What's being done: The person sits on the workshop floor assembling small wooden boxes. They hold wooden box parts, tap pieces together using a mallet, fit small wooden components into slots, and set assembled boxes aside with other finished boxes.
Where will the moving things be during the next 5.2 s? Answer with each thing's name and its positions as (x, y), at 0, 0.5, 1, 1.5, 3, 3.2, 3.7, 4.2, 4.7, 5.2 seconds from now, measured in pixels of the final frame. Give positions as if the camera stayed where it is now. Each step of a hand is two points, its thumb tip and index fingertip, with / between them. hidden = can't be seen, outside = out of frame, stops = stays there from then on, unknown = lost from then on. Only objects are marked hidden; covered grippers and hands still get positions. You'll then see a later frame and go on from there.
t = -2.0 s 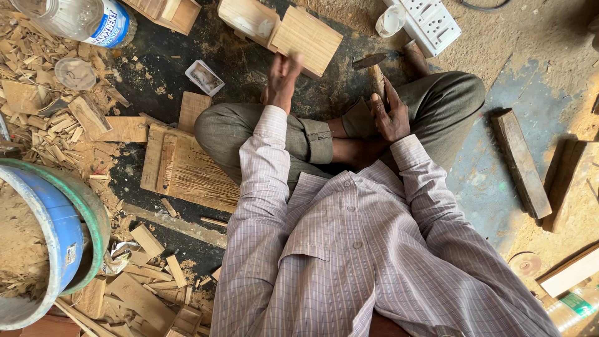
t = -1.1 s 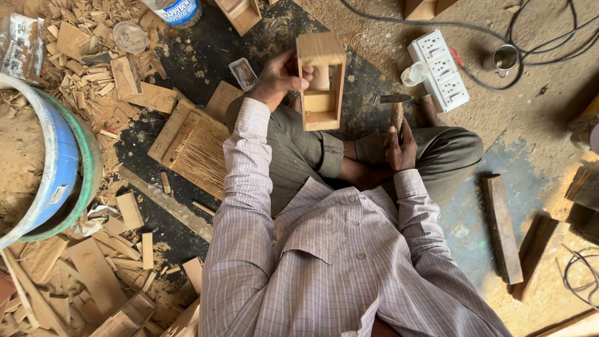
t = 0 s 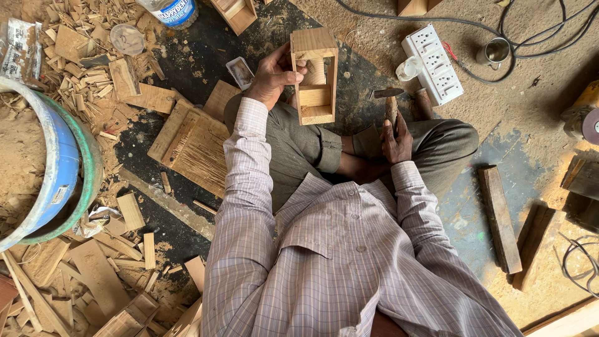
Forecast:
wooden box with notched side panels: (314, 75) (336, 65) (320, 56) (318, 63) (320, 54) stops
left hand: (297, 78)/(296, 42) (335, 100)/(342, 44) (322, 79)/(350, 65) (312, 93)/(325, 62) (243, 79)/(234, 72) (243, 78)/(234, 74) (235, 67)/(232, 64) (244, 68)/(236, 66) (241, 62)/(233, 57) (238, 59)/(241, 53)

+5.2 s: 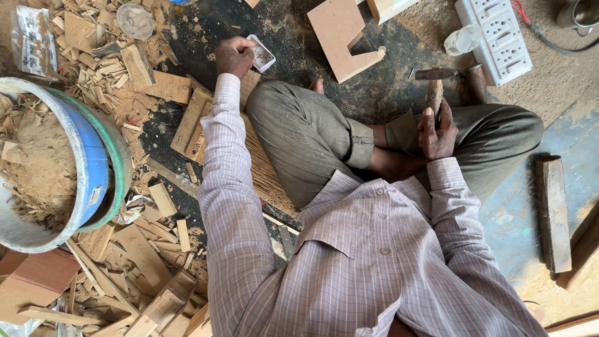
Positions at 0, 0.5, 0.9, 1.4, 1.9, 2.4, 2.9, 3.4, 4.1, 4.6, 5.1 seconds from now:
small hammer with wooden handle: (435, 87) (441, 90) (443, 88) (446, 94) (442, 92) (436, 94) (386, 87) (361, 75) stops
wooden box with notched side panels: (348, 32) (348, 32) (347, 40) (352, 57) (354, 62) (355, 64) (357, 62) (347, 60) (347, 57) stops
left hand: (253, 44)/(256, 38) (338, 44)/(339, 42) (334, 38)/(338, 32) (336, 66)/(342, 61) (338, 69)/(341, 54) (337, 68)/(338, 57) (343, 70)/(334, 57) (346, 72)/(335, 63) stops
right hand: (428, 108)/(434, 93) (432, 113)/(441, 97) (436, 111)/(443, 95) (438, 118)/(442, 101) (433, 116)/(442, 99) (429, 118)/(438, 100) (390, 112)/(408, 86) (371, 100)/(378, 74) stops

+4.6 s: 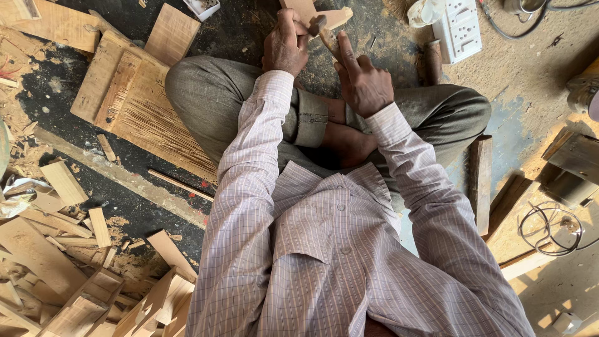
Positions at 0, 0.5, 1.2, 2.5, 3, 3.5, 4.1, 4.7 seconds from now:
small hammer with wooden handle: (324, 34) (325, 35) (327, 31) (391, 49) (390, 48) (389, 49) (349, 47) (357, 44)
wooden box with notched side panels: (307, 12) (307, 9) (306, 6) outside (317, 1) (318, 3) (320, 6) (318, 1)
left hand: (307, 30)/(297, 13) (307, 30)/(298, 15) (302, 41)/(300, 12) (293, 41)/(357, 5) (312, 53)/(368, 5) (317, 56)/(373, 8) (315, 58)/(368, 6) (318, 50)/(369, 5)
right hand: (337, 64)/(346, 30) (338, 65)/(347, 30) (340, 67)/(348, 33) (386, 77)/(405, 54) (387, 75)/(406, 52) (382, 77)/(405, 52) (356, 79)/(369, 49) (362, 77)/(380, 47)

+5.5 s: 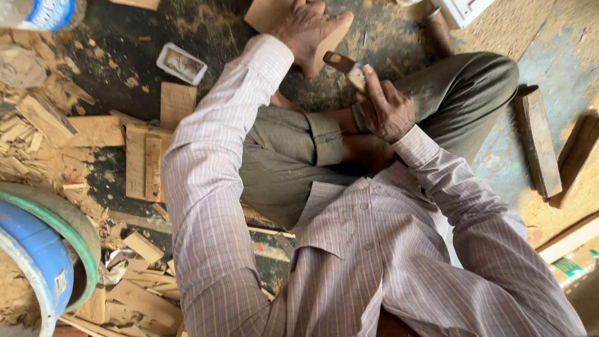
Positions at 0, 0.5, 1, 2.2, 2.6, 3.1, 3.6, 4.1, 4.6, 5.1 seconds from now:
small hammer with wooden handle: (351, 71) (347, 74) (397, 69) (412, 51) (415, 50) (413, 48) (415, 48) (410, 50) (369, 40) (372, 37)
left hand: (306, 75)/(348, 15) (302, 79)/(346, 17) (249, 42)/(242, 39) (261, 59)/(260, 58) (249, 54)/(250, 47) (323, 31)/(321, 6) (328, 34)/(319, 4) (342, 32)/(330, 2) (339, 36)/(325, 12) (339, 35)/(325, 14)
right hand: (358, 97)/(365, 67) (355, 99)/(359, 69) (396, 94)/(414, 66) (406, 82)/(422, 53) (409, 81)/(424, 51) (409, 78)/(424, 50) (411, 79)/(425, 50) (406, 81)/(421, 52) (376, 71)/(390, 37) (377, 71)/(391, 36)

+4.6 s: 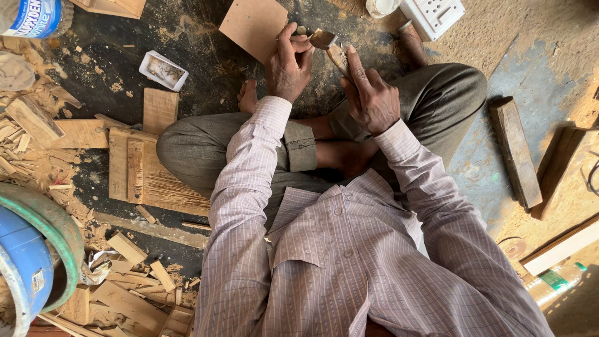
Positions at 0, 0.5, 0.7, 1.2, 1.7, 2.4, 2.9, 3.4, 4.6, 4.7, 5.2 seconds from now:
small hammer with wooden handle: (333, 51) (335, 49) (330, 48) (331, 49) (344, 46) (341, 48) (347, 49) (349, 52) (329, 47) (350, 43) (479, 82)
wooden box with notched side panels: (263, 28) (262, 26) (262, 24) (262, 26) (263, 25) (262, 26) (262, 26) (263, 24) (269, 11) (269, 11) (416, 19)
left hand: (310, 47)/(293, 24) (310, 46)/(294, 25) (309, 48)/(294, 26) (309, 46)/(294, 24) (312, 53)/(294, 21) (310, 51)/(292, 16) (310, 51)/(293, 16) (311, 49)/(289, 13) (312, 52)/(293, 13) (311, 53)/(297, 16) (403, 43)/(385, 8)
right hand: (342, 81)/(352, 48) (343, 80)/(351, 47) (342, 80)/(350, 47) (342, 82)/(347, 49) (352, 79)/(365, 44) (348, 79)/(360, 46) (345, 75)/(357, 43) (348, 81)/(362, 50) (343, 77)/(352, 41) (355, 85)/(372, 50) (458, 111)/(486, 85)

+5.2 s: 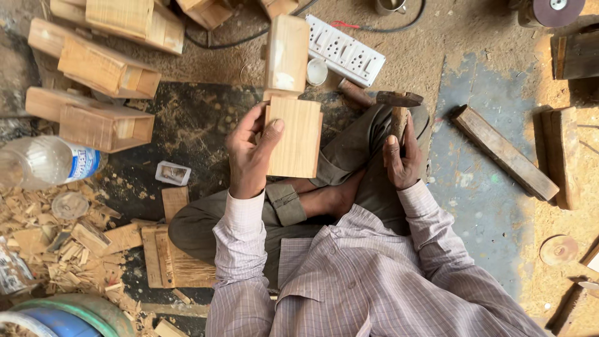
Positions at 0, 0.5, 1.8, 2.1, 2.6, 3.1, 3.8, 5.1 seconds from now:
small hammer with wooden handle: (400, 111) (419, 110) (289, 136) (289, 133) (294, 131) (292, 137) (298, 133) (284, 123)
wooden box with notched side panels: (291, 101) outside hidden hidden hidden hidden (282, 2) (282, 2)
wooden box with notched side panels: hidden hidden outside outside outside outside outside (211, 143)
left hand: (280, 121)/(274, 99) outside (237, 323)/(242, 326) outside outside outside outside (237, 126)/(227, 134)
right hand: (392, 139)/(408, 111) (410, 136)/(422, 110) (302, 152)/(300, 155) (298, 153)/(294, 146) (299, 151)/(301, 144) (296, 155)/(300, 150) (300, 155)/(306, 149) (285, 139)/(296, 123)

